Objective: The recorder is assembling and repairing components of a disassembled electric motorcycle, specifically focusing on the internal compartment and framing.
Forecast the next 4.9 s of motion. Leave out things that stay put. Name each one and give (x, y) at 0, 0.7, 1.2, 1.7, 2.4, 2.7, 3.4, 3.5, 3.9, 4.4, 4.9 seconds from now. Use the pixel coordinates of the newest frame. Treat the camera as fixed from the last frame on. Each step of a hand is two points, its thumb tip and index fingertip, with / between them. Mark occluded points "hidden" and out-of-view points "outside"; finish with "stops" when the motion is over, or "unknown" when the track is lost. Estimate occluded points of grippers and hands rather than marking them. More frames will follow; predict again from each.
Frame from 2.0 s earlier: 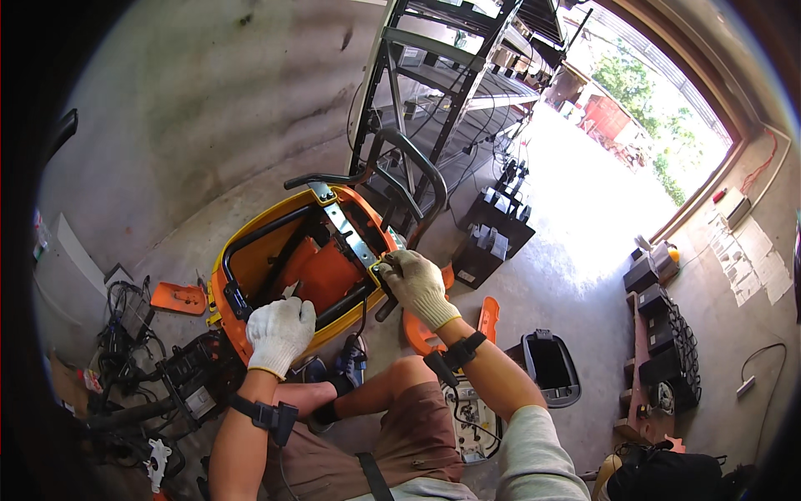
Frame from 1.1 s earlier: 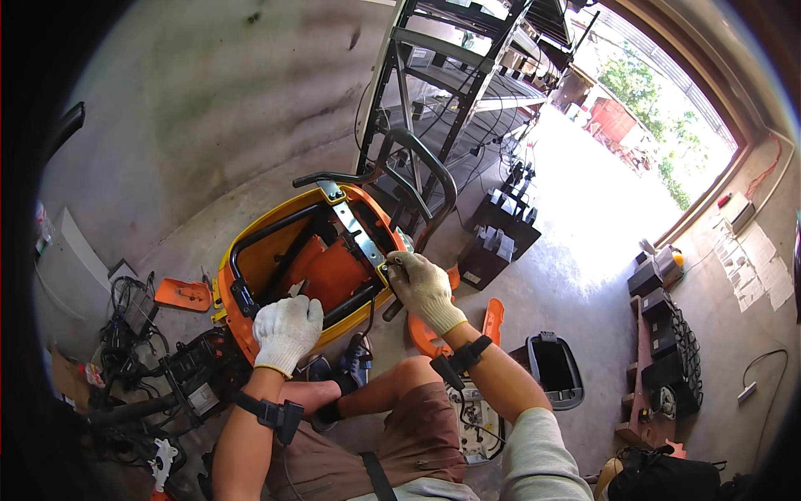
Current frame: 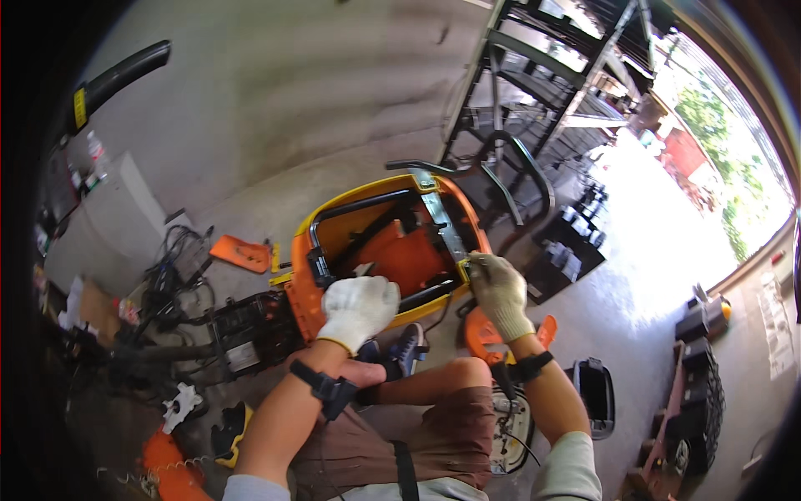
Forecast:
metal L-shaped socket wrench: (467, 263) (473, 261) (468, 262) (468, 263) (488, 256) (484, 264) (481, 276) (472, 280) (496, 275) (482, 271) (463, 270)
right hand: (472, 265)/(476, 257) (476, 267)/(477, 256) (474, 266)/(476, 255) (474, 266)/(474, 257) (492, 275)/(493, 256) (498, 276)/(494, 270) (486, 279)/(481, 303) (473, 287)/(462, 298) (499, 289)/(487, 290) (492, 271)/(495, 295) (447, 285)/(447, 277)

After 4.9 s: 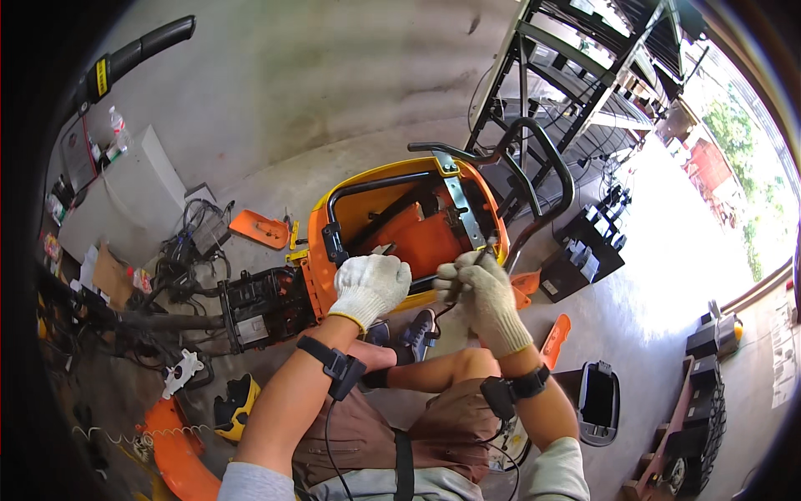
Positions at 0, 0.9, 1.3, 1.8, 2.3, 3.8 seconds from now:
metal L-shaped socket wrench: (481, 257) (494, 251) (500, 252) (499, 251) (505, 251) hidden
left hand: (402, 266)/(386, 279) (413, 271)/(407, 284) (414, 276)/(408, 286) (413, 279)/(411, 284) (415, 276)/(410, 285) (427, 263)/(424, 264)
right hand: (463, 270)/(463, 262) (492, 253)/(493, 243) (494, 251)/(500, 239) (496, 254)/(499, 241) (495, 249)/(501, 242) (511, 240)/(514, 228)

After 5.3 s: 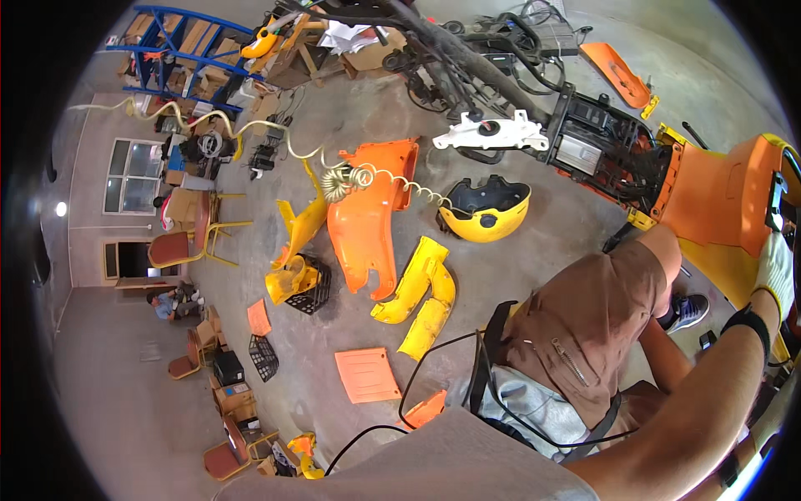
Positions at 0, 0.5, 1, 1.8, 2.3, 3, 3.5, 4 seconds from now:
left hand: (774, 281)/(771, 278) (776, 281)/(773, 277) (780, 286)/(778, 279) (775, 274)/(761, 262) (774, 277)/(756, 267) (773, 281)/(753, 273) stops

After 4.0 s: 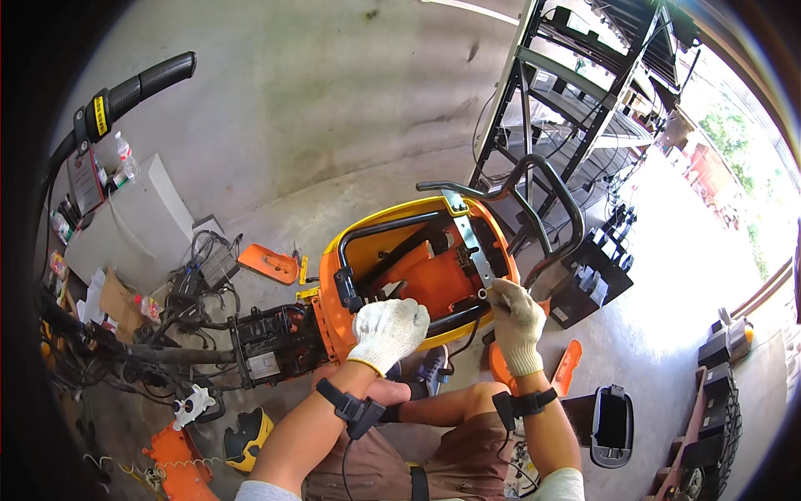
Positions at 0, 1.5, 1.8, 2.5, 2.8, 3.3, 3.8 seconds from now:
metal L-shaped socket wrench: (488, 294) (484, 296) (484, 298) (481, 293) (474, 299) (473, 291) (472, 287)
right hand: (493, 298)/(497, 286) (494, 303)/(494, 289) (492, 304)/(491, 289) (485, 302)/(486, 292) (485, 299)/(484, 291) (483, 300)/(482, 291) (482, 296)/(479, 286)

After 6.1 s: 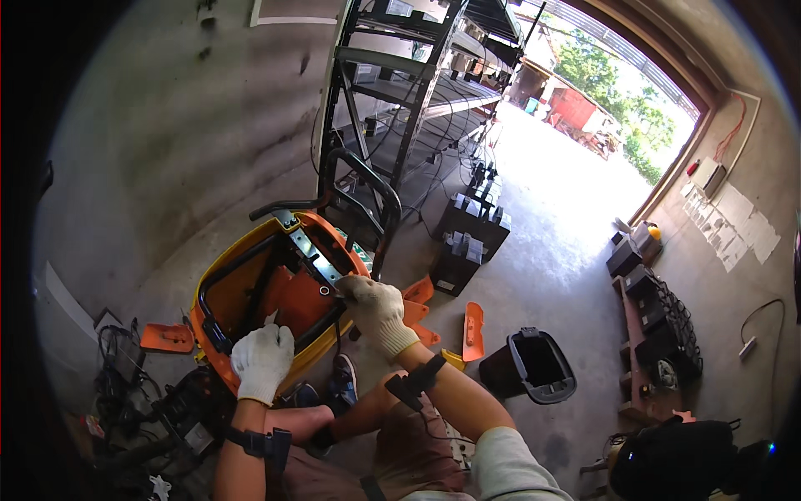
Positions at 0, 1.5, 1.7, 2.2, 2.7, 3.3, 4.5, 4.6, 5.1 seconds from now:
metal L-shaped socket wrench: (330, 292) (356, 285) (358, 285) (349, 312) (340, 313) (368, 295) (329, 310) (323, 305) (365, 290)
right hand: (345, 297)/(339, 288) (361, 284)/(394, 299) (360, 284)/(401, 297) (346, 318)/(335, 332) (334, 332)/(329, 328) (379, 297)/(399, 316) (320, 308)/(308, 322) (310, 302)/(298, 313) (378, 298)/(377, 306)

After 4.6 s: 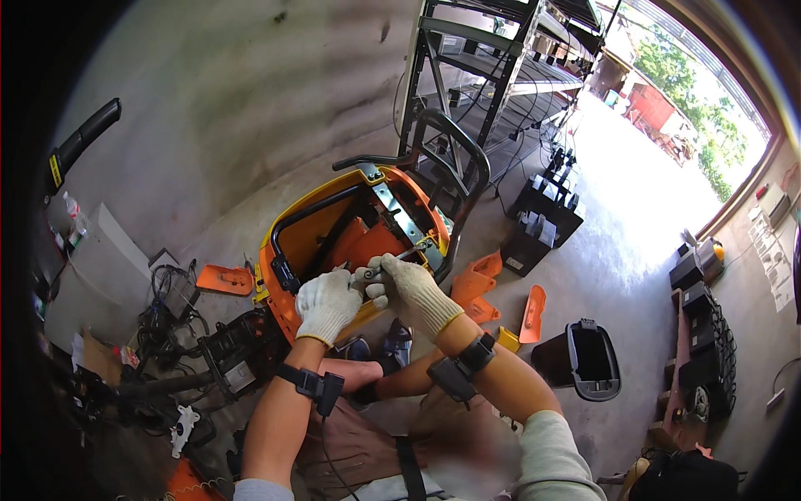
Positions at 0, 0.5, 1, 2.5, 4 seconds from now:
metal L-shaped socket wrench: (398, 259) (441, 251) (437, 248) (409, 266) (448, 259)
right hand: (385, 254)/(371, 264) (454, 259)/(450, 269) (449, 247)/(465, 264) (396, 265)/(383, 279) (458, 265)/(460, 286)

